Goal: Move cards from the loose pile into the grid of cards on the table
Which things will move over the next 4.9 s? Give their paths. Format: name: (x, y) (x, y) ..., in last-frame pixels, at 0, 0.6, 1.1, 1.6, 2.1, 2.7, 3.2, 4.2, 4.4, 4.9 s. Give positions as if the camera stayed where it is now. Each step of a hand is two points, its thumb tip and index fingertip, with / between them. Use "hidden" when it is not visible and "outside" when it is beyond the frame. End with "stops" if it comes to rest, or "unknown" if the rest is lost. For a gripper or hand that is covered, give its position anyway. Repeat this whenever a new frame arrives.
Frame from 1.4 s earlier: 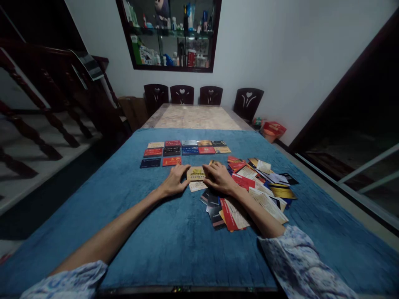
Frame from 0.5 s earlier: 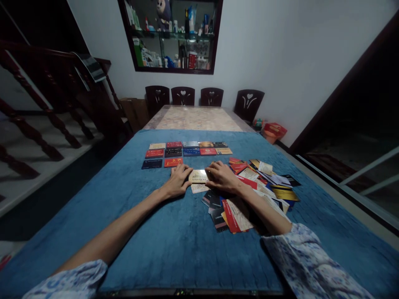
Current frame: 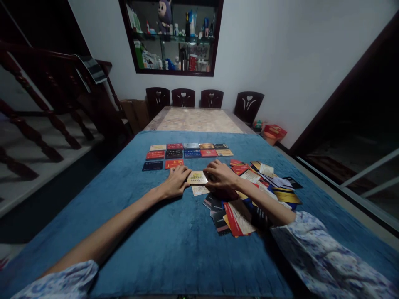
yellow printed card: (197, 177) (184, 170) (171, 163) (160, 154) (154, 148) (153, 146) (155, 148) (155, 149) (158, 147) (158, 147)
left hand: (188, 183)/(193, 174) (176, 177)/(181, 169) (165, 170)/(170, 161) (156, 160)/(160, 155) (151, 154)/(155, 150) (150, 152)/(153, 150) (152, 153)/(154, 152) (152, 152)/(154, 151) (151, 148)/(154, 147) (157, 148)/(158, 152)
right hand: (207, 185)/(203, 175) (194, 179)/(194, 171) (181, 170)/(182, 165) (172, 160)/(172, 156) (165, 152)/(165, 150) stops

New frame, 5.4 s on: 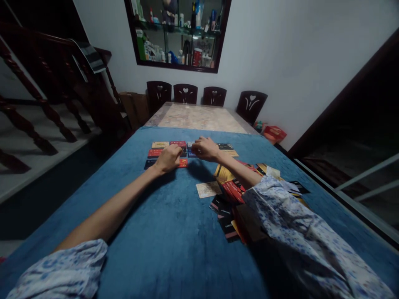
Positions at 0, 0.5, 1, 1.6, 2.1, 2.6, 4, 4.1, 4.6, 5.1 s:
shiny gold card: (223, 174) (223, 174) (223, 174) (219, 173) (218, 170) (217, 171) (215, 166) stops
left hand: (179, 154)/(181, 157) (203, 166)/(205, 168) (210, 175)/(220, 171) (205, 172)/(215, 170) (204, 172)/(215, 170) (207, 173)/(210, 174) (201, 165)/(208, 166) (201, 164)/(208, 166) (203, 164)/(210, 161) (203, 168)/(209, 161)
right hand: (194, 151)/(193, 153) (222, 161)/(218, 162) (225, 167)/(223, 166) (223, 172)/(216, 171) (218, 171)/(214, 166) (218, 179)/(219, 174) (222, 164)/(218, 163) (222, 164)/(217, 161) (223, 165)/(218, 158) (223, 169)/(217, 160)

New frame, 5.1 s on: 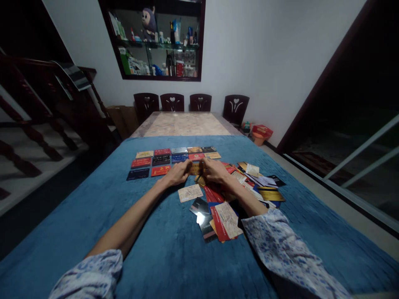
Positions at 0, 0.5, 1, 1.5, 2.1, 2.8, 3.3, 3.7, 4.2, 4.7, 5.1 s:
shiny gold card: (195, 168) (195, 168) (196, 168) (196, 168) (197, 153) (196, 147) (194, 148) stops
left hand: (187, 173)/(192, 166) (187, 173)/(192, 166) (188, 174)/(193, 165) (189, 174)/(193, 166) (190, 161)/(193, 155) (190, 152)/(191, 150) (189, 153)/(189, 153) (189, 153)/(189, 154) (189, 154)/(189, 154) (188, 150)/(190, 148) (187, 155)/(192, 153)
right hand: (206, 173)/(200, 165) (206, 172)/(199, 162) (205, 174)/(199, 163) (204, 173)/(200, 165) (206, 159)/(205, 155) (203, 151)/(201, 149) (202, 152)/(198, 148) (201, 152)/(199, 150) (201, 152)/(199, 149) (202, 151)/(199, 148) (205, 152)/(200, 151)

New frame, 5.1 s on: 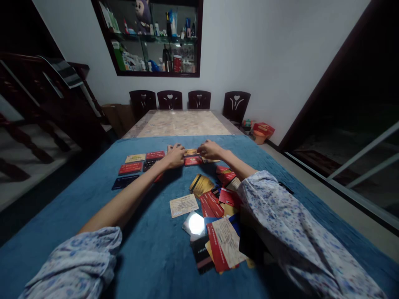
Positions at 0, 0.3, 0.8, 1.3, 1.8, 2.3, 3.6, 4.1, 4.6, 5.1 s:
cream printed card: (184, 205) (184, 205) (184, 205) (184, 205) (181, 207) (180, 206) (179, 207) (178, 199) (177, 194) (177, 193)
left hand: (183, 158)/(188, 156) (181, 166)/(188, 163) (177, 183)/(185, 179) (173, 205)/(178, 202) (176, 220)/(177, 211) (175, 218)/(176, 211) (170, 217)/(169, 214) (165, 204)/(171, 202) (163, 199)/(172, 189) (164, 199)/(172, 186)
right hand: (202, 155)/(197, 154) (201, 161)/(195, 160) (194, 178)/(188, 177) (191, 197)/(187, 196) (191, 201)/(186, 200) (190, 208)/(185, 202) (188, 214)/(185, 204) (188, 198)/(182, 198) (187, 193)/(181, 185) (187, 194)/(180, 182)

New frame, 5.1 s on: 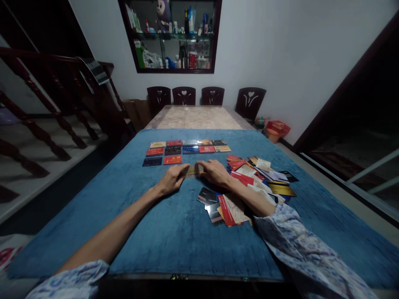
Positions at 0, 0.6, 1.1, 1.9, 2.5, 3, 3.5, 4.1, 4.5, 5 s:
cream printed card: (193, 172) (192, 171) (192, 172) (190, 171) (178, 162) (163, 151) (154, 142) stops
left hand: (183, 176)/(190, 166) (183, 176)/(188, 165) (185, 178)/(188, 166) (185, 178)/(187, 168) (172, 170)/(176, 160) (159, 159)/(163, 150) (151, 149)/(154, 144) (151, 148)/(153, 145) (151, 150)/(154, 148) (152, 151)/(155, 149)
right hand: (202, 173)/(195, 164) (202, 175)/(197, 166) (201, 177)/(198, 166) (199, 179)/(197, 167) (189, 166)/(188, 161) (175, 156)/(175, 152) (166, 146)/(166, 144) stops

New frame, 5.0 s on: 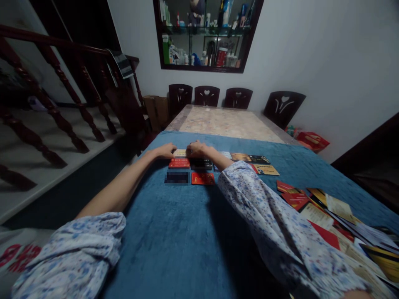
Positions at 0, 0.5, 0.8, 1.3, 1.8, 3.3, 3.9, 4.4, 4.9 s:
gold card with black stripe: (272, 212) (272, 212) (272, 212) (272, 212) (272, 212) (275, 209) (271, 206) (276, 204) (270, 195)
left hand: (174, 158)/(177, 155) (173, 156)/(176, 154) (174, 151)/(177, 149) (183, 151)/(184, 155) (200, 163)/(204, 165) (243, 202)/(254, 202) (248, 201)/(245, 195) (246, 195)/(244, 195) (240, 185)/(242, 185)
right hand: (190, 155)/(189, 154) (189, 155)/(189, 154) (189, 153)/(187, 149) (196, 154)/(194, 154) (218, 163)/(214, 163) (265, 194)/(250, 187) (259, 197)/(249, 187) unknown

